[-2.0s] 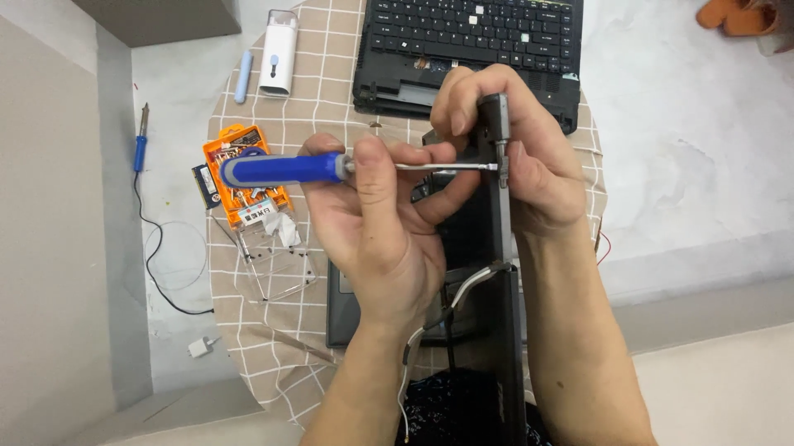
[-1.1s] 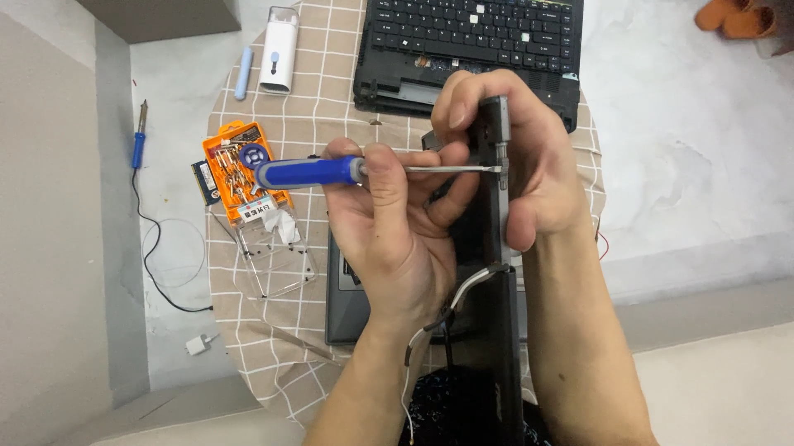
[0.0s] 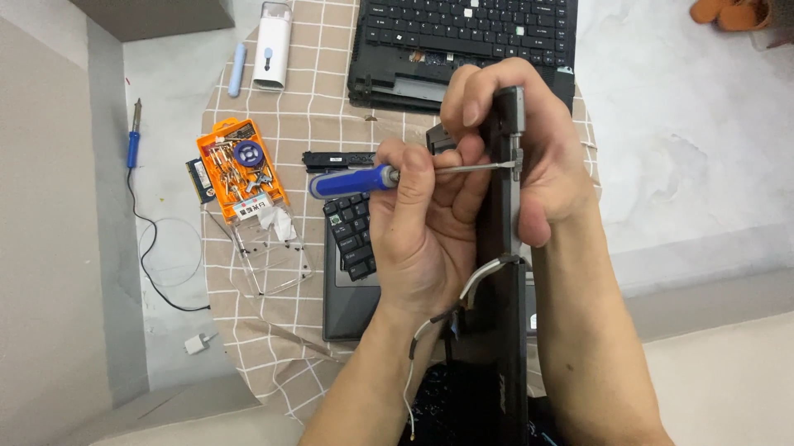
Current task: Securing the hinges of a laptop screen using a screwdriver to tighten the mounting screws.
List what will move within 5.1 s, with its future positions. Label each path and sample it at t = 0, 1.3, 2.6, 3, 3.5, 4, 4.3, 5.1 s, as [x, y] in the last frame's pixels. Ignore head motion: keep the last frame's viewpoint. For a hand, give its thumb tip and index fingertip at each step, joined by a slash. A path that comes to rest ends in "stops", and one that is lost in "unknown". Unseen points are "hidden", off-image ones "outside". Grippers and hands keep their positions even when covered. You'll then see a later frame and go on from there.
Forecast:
blue-handled screwdriver: [378, 177] [376, 179] [362, 182] [362, 190] [363, 190] [363, 190] [362, 190] [352, 180]
dark gray laptop screen assembly: [501, 287] [497, 288] [485, 287] [487, 288] [486, 285] [487, 285] [486, 286] [476, 286]
left hand: [414, 155]/[416, 164] [415, 155]/[423, 158] [395, 157]/[406, 169] [403, 163]/[406, 182] [397, 166]/[407, 184] [395, 167]/[421, 169] [392, 166]/[421, 162] [386, 156]/[399, 158]
right hand: [545, 236]/[479, 116] [534, 224]/[471, 120] [517, 228]/[450, 121] [523, 229]/[457, 125] [519, 224]/[453, 125] [501, 181]/[461, 126] [492, 179]/[465, 126] [484, 162]/[452, 129]

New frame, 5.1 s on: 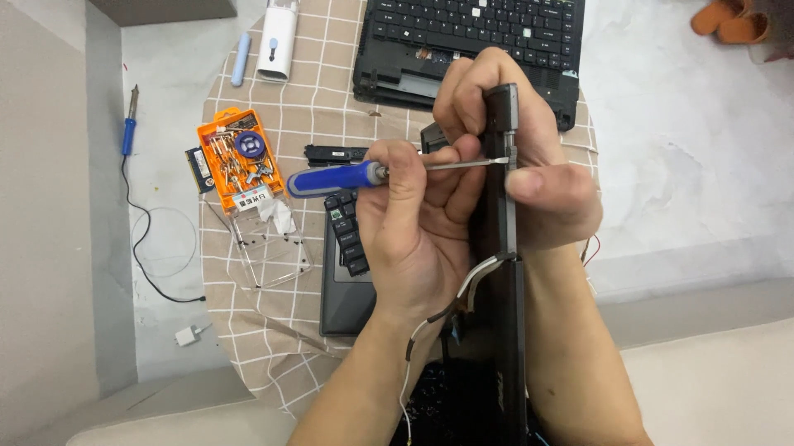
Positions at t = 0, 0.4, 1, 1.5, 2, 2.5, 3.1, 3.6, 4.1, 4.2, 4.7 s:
blue-handled screwdriver: [367, 175] [367, 181] [375, 186] [361, 192] [364, 190] [370, 185] [358, 184] [327, 124] [344, 136] [340, 130] [290, 137]
dark gray laptop screen assembly: [499, 285] [499, 285] [511, 286] [497, 284] [506, 284] [505, 285] [505, 287] [491, 287] [484, 289] [483, 288] [497, 286]
left hand: [403, 151]/[416, 154] [410, 158]/[427, 166] [421, 164]/[417, 176] [405, 162]/[408, 176] [406, 160]/[414, 173] [405, 154]/[424, 156] [388, 153]/[409, 154] [439, 105]/[387, 112] [459, 110]/[402, 126] [450, 103]/[400, 121] [396, 105]/[353, 119]
right hand: [517, 159]/[477, 126] [521, 139]/[472, 124] [540, 140]/[489, 128] [520, 151]/[475, 126] [530, 145]/[484, 124] [529, 140]/[487, 127] [530, 149]/[485, 128] [527, 154]/[476, 122] [520, 157]/[469, 121] [519, 159]/[468, 121] [529, 145]/[495, 130]

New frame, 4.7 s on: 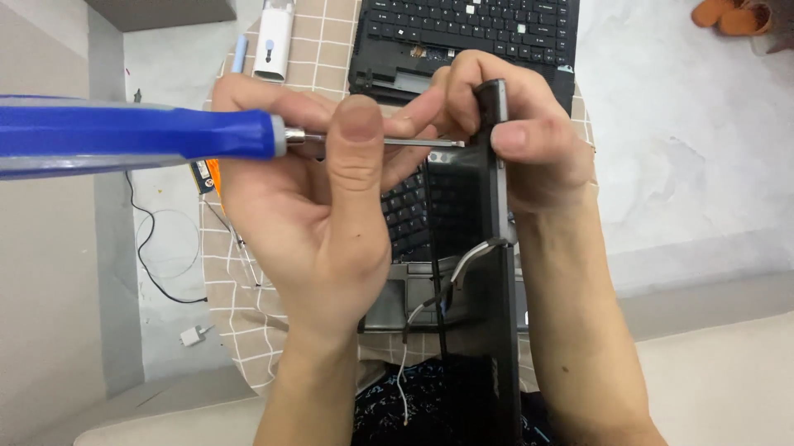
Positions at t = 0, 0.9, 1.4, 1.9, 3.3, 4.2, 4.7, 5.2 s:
blue-handled screwdriver: [263, 134] [284, 156] [288, 178] [291, 182] [335, 183] [342, 189] [342, 189] [339, 195]
dark gray laptop screen assembly: [479, 278] [471, 270] [465, 264] [461, 267] [473, 277] [482, 284] stops
left hand: [362, 100]/[327, 115] [351, 133]/[345, 142] [347, 158]/[341, 156] [349, 163]/[347, 163] [387, 167]/[385, 177] [397, 172]/[388, 183] [406, 171]/[388, 178] [416, 172]/[388, 183]
right hand: [503, 138]/[477, 125] [505, 162]/[451, 130] [503, 207]/[438, 131] [499, 214]/[443, 132] [508, 201]/[455, 132] [510, 190]/[462, 140] [499, 173]/[456, 132] [496, 157]/[455, 128]

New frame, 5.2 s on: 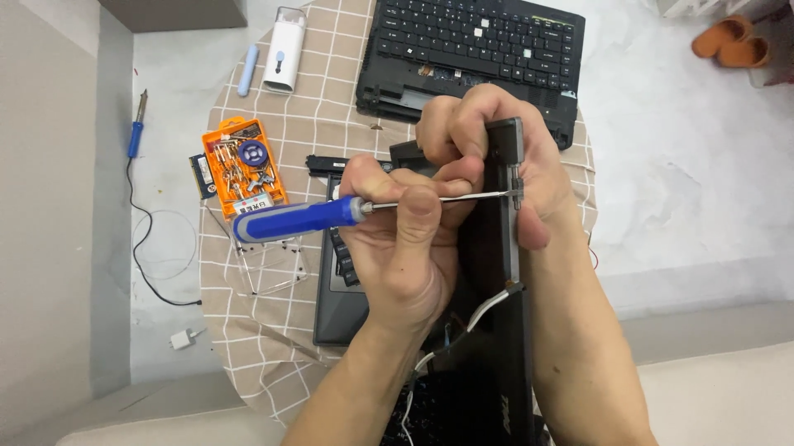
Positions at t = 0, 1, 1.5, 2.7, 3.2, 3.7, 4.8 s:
blue-handled screwdriver: [347, 212] [343, 202] [347, 198] [335, 203] [23, 278] [126, 154] [307, 294]
dark gray laptop screen assembly: [494, 310] [480, 322] [486, 320] [480, 315] [535, 255] [459, 126] [360, 106]
left hand: [426, 193]/[396, 201] [398, 188]/[396, 199] [394, 186]/[403, 197] [372, 187]/[393, 200] [41, 245]/[94, 240] [161, 107]/[192, 131] [374, 268]/[357, 278]
right hand: [511, 186]/[468, 152] [506, 190]/[468, 164] [507, 190]/[469, 164] [508, 179]/[468, 151] outside [762, 165]/[746, 153] [449, 277]/[472, 246]

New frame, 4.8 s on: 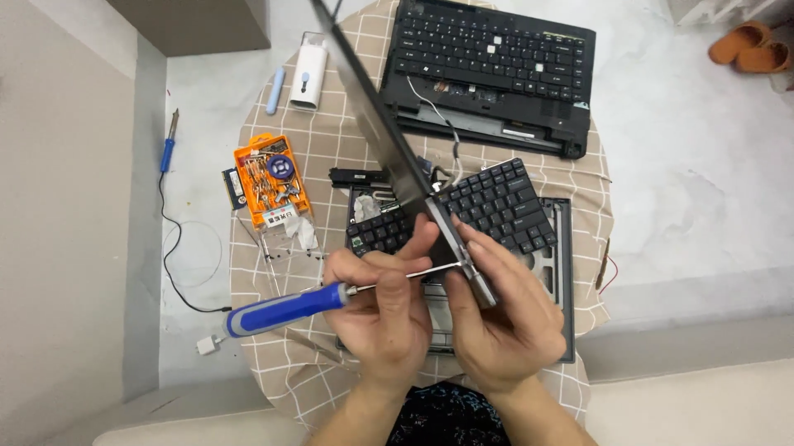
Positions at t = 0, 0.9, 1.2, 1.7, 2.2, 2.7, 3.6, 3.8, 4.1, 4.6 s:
blue-handled screwdriver: [335, 295] [346, 277] [347, 279] [367, 282] [364, 279] [361, 295] [361, 297] [361, 301] stops
dark gray laptop screen assembly: [381, 130] [401, 156] [399, 157] [404, 158] [407, 159] [405, 163] stops
left hand: [394, 271]/[378, 282] [397, 260]/[384, 272] [400, 262]/[389, 274] [419, 265]/[405, 280] [425, 260]/[408, 280] [408, 274]/[396, 289] [411, 277]/[396, 292] [409, 279]/[393, 297] stops
right hand: [461, 280]/[481, 253] [456, 290]/[477, 268] [451, 289]/[472, 267] [452, 281]/[475, 258] [448, 285]/[475, 264] stops

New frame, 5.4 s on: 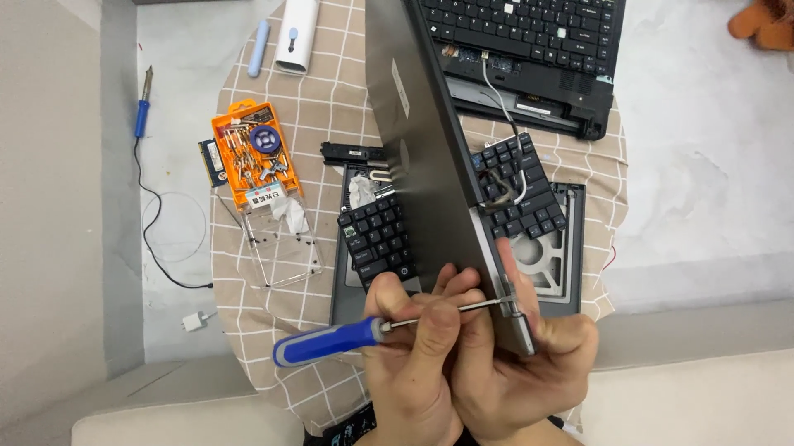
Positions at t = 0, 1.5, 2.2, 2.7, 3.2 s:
blue-handled screwdriver: [370, 331] [333, 320] [300, 175] [288, 262] [288, 262]
dark gray laptop screen assembly: [424, 151] [428, 159] [437, 187] [481, 199] [548, 210]
left hand: [446, 302]/[412, 326] [395, 288]/[376, 298] [309, 187]/[278, 183] unknown
right hand: [478, 298]/[526, 278] [501, 298]/[568, 277] [502, 314]/[576, 307] [639, 259]/[704, 241] outside

